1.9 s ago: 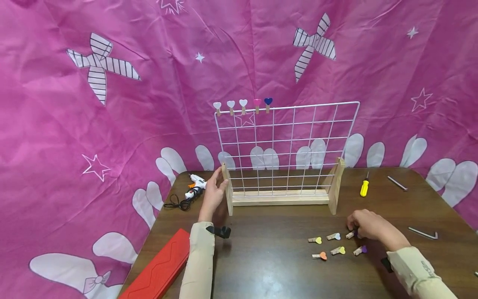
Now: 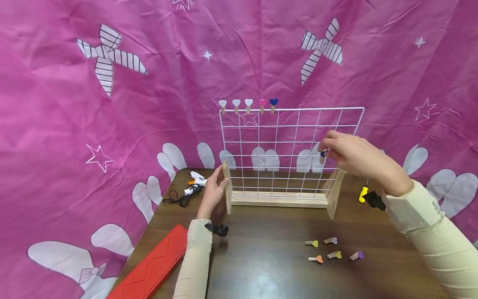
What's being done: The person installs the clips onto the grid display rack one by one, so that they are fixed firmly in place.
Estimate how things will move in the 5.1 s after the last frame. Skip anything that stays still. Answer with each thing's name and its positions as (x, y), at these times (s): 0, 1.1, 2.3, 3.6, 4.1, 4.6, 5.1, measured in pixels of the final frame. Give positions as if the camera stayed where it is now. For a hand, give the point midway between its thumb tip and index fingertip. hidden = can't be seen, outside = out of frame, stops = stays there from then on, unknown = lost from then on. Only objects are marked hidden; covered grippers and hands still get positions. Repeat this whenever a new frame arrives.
dark blue heart clip: (323, 156) (286, 105) stops
white heart clip: (331, 241) (331, 241) (331, 241) (331, 241) (330, 239) (331, 240) (331, 229)
right hand: (323, 153) (291, 101) (321, 155) (332, 243) (332, 243) (333, 239) (335, 230)

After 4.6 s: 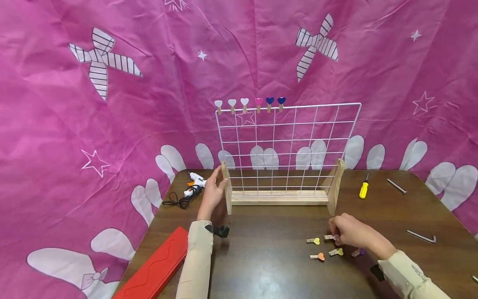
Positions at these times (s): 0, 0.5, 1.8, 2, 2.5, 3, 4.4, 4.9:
white heart clip: (332, 238) (331, 227) (320, 137) (312, 118) (298, 99) (294, 103) stops
right hand: (335, 237) (335, 227) (323, 135) (316, 116) (304, 96) (297, 100) (324, 191) (313, 233)

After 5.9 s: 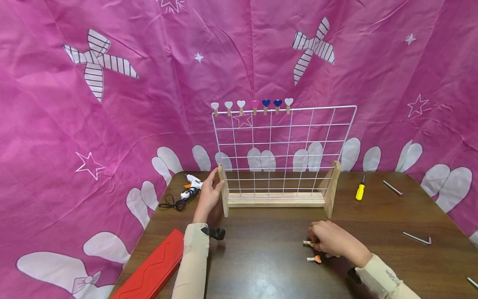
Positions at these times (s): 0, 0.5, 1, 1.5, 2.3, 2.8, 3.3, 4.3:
yellow heart clip: (309, 243) (311, 227) (316, 172) (310, 113) (302, 105) stops
right hand: (312, 245) (309, 226) (315, 170) (311, 111) (302, 103) (319, 119) (337, 170) (358, 249)

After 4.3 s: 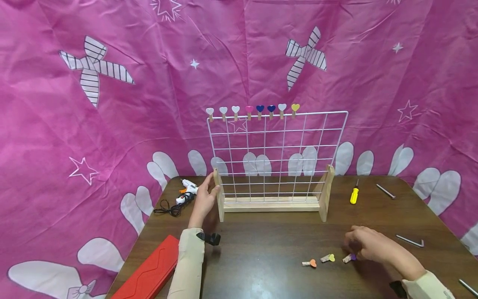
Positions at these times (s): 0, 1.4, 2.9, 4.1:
purple heart clip: (350, 258) (349, 241) (312, 107) (309, 109)
right hand: (352, 252) (353, 243) (315, 106) (337, 145)

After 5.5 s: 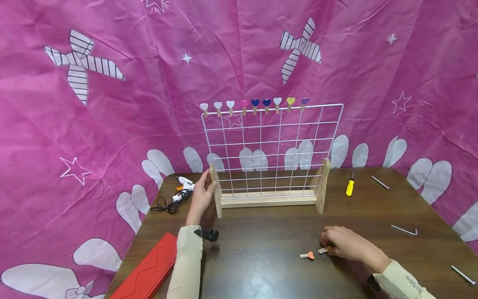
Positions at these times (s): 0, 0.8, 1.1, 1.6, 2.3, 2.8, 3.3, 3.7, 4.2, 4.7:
yellow heart clip: (324, 250) (335, 202) (336, 166) (328, 108) (318, 101) stops
right hand: (326, 251) (340, 203) (339, 165) (331, 106) (317, 100) (325, 137) (318, 192) (310, 231) (310, 259) (309, 259)

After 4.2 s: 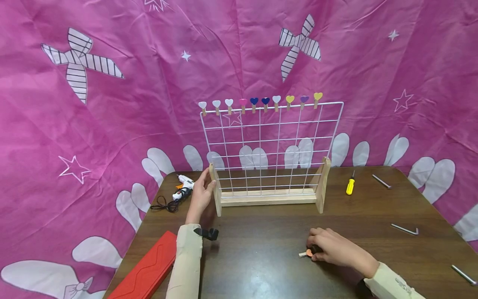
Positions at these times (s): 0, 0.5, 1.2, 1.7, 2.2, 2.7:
orange heart clip: (306, 253) (306, 252) (310, 253) (311, 252) (326, 192) (338, 114)
right hand: (310, 258) (308, 258) (312, 256) (313, 251) (331, 194) (340, 112)

